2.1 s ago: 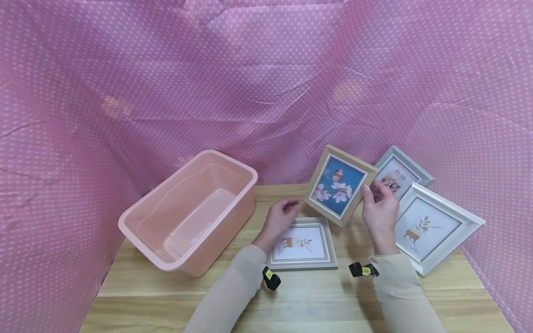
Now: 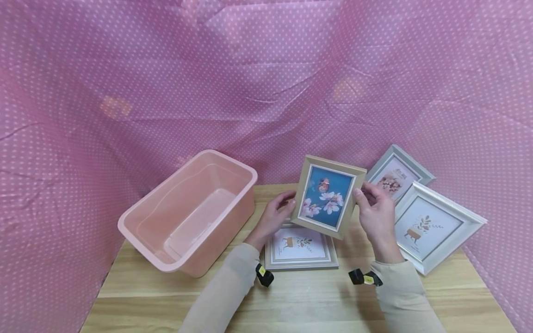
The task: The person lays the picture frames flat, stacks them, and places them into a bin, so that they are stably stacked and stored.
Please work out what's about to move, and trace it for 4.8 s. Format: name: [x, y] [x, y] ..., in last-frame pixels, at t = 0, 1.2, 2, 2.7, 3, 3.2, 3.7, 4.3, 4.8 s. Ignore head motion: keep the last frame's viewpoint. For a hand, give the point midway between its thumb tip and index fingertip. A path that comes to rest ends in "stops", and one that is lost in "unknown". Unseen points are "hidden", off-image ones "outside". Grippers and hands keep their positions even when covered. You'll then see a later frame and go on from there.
wooden frame with blue floral picture: [326, 197] [324, 199] [324, 200] [324, 201] [322, 201] [321, 202] [319, 202] [317, 202] [314, 203]
left hand: [289, 196] [289, 200] [289, 209] [287, 220] [285, 220] [284, 220] [281, 219] [276, 218] [272, 217]

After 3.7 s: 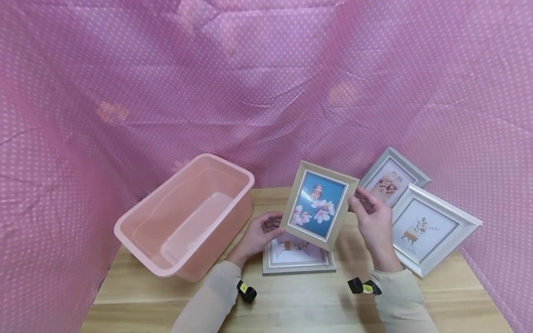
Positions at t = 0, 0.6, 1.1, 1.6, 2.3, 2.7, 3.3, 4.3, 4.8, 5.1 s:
wooden frame with blue floral picture: [316, 204] [315, 205] [311, 205] [310, 207] [305, 209] [304, 210] [303, 212] [302, 215] [302, 218] [300, 221]
left hand: [279, 223] [274, 222] [269, 221] [265, 219] [257, 216] [255, 214] stops
right hand: [347, 192] [348, 191] [348, 191] [349, 194] [343, 203] [342, 209] [342, 215] [340, 225] [338, 232] [336, 236]

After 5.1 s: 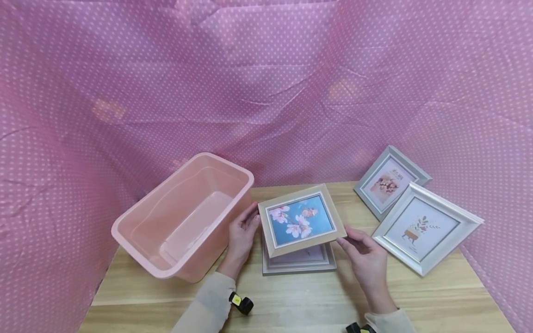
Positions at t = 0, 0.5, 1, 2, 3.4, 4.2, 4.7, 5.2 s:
wooden frame with blue floral picture: [300, 220] [300, 225] [299, 230] [297, 239] stops
left hand: [253, 211] [254, 214] [254, 216] [256, 223] [256, 224] [256, 224] [252, 220] [255, 219]
right hand: [337, 236] [336, 242] [332, 250] [328, 257] [326, 260] [326, 256] [337, 251] [355, 244]

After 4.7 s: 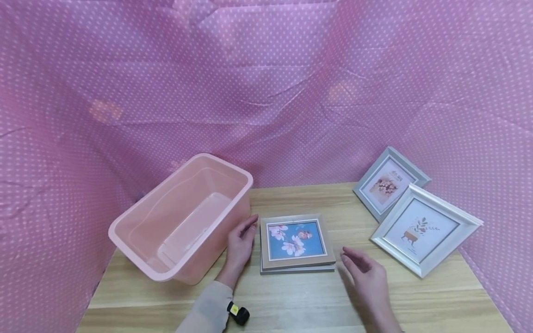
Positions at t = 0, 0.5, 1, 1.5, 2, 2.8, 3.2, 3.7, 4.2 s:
left hand: [251, 222] [254, 220] [263, 219] [278, 220] [289, 218] [309, 222] [322, 224] [334, 226] [338, 227]
right hand: [337, 252] [355, 246] [375, 240] [395, 238] [411, 237] [441, 241] [452, 244] [463, 249] [460, 243]

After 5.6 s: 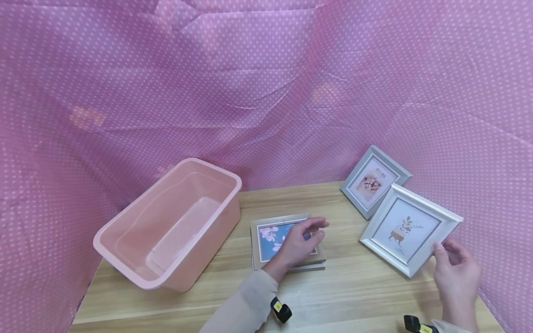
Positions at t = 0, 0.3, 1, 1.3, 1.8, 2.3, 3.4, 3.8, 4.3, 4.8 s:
silver-white frame with deer picture: [407, 230] [405, 232] [395, 230] [387, 227] [376, 223] [362, 220] [337, 219] [330, 220] [324, 222] [321, 224]
left hand: [320, 225] [319, 224] [319, 225] [319, 225] [319, 224] [315, 223] [296, 221] [291, 220] stops
right hand: [436, 240] [434, 241] [427, 236] [419, 230] [407, 224] [390, 219] [364, 213] [357, 213] [350, 214] [347, 215]

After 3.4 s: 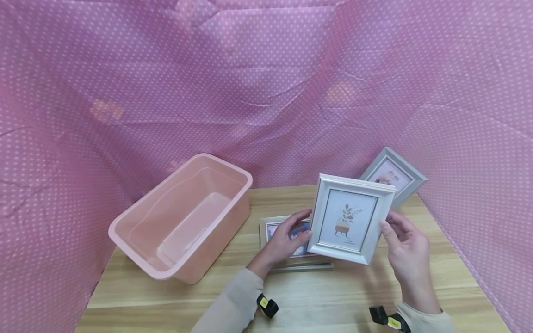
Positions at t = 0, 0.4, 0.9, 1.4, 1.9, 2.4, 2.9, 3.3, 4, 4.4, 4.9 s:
silver-white frame with deer picture: [348, 221] [341, 221] [335, 223] [332, 224] [333, 224] [334, 221] [334, 220] [332, 219] [329, 219] [326, 221] [325, 223]
left hand: [306, 220] [302, 220] [299, 221] [298, 222] [297, 227] [295, 239] [293, 241] [290, 241] [284, 239] [280, 238] [275, 236]
right hand: [377, 216] [369, 216] [362, 216] [359, 217] [360, 217] [362, 216] [362, 214] [361, 213] [363, 211] [366, 208] [368, 209]

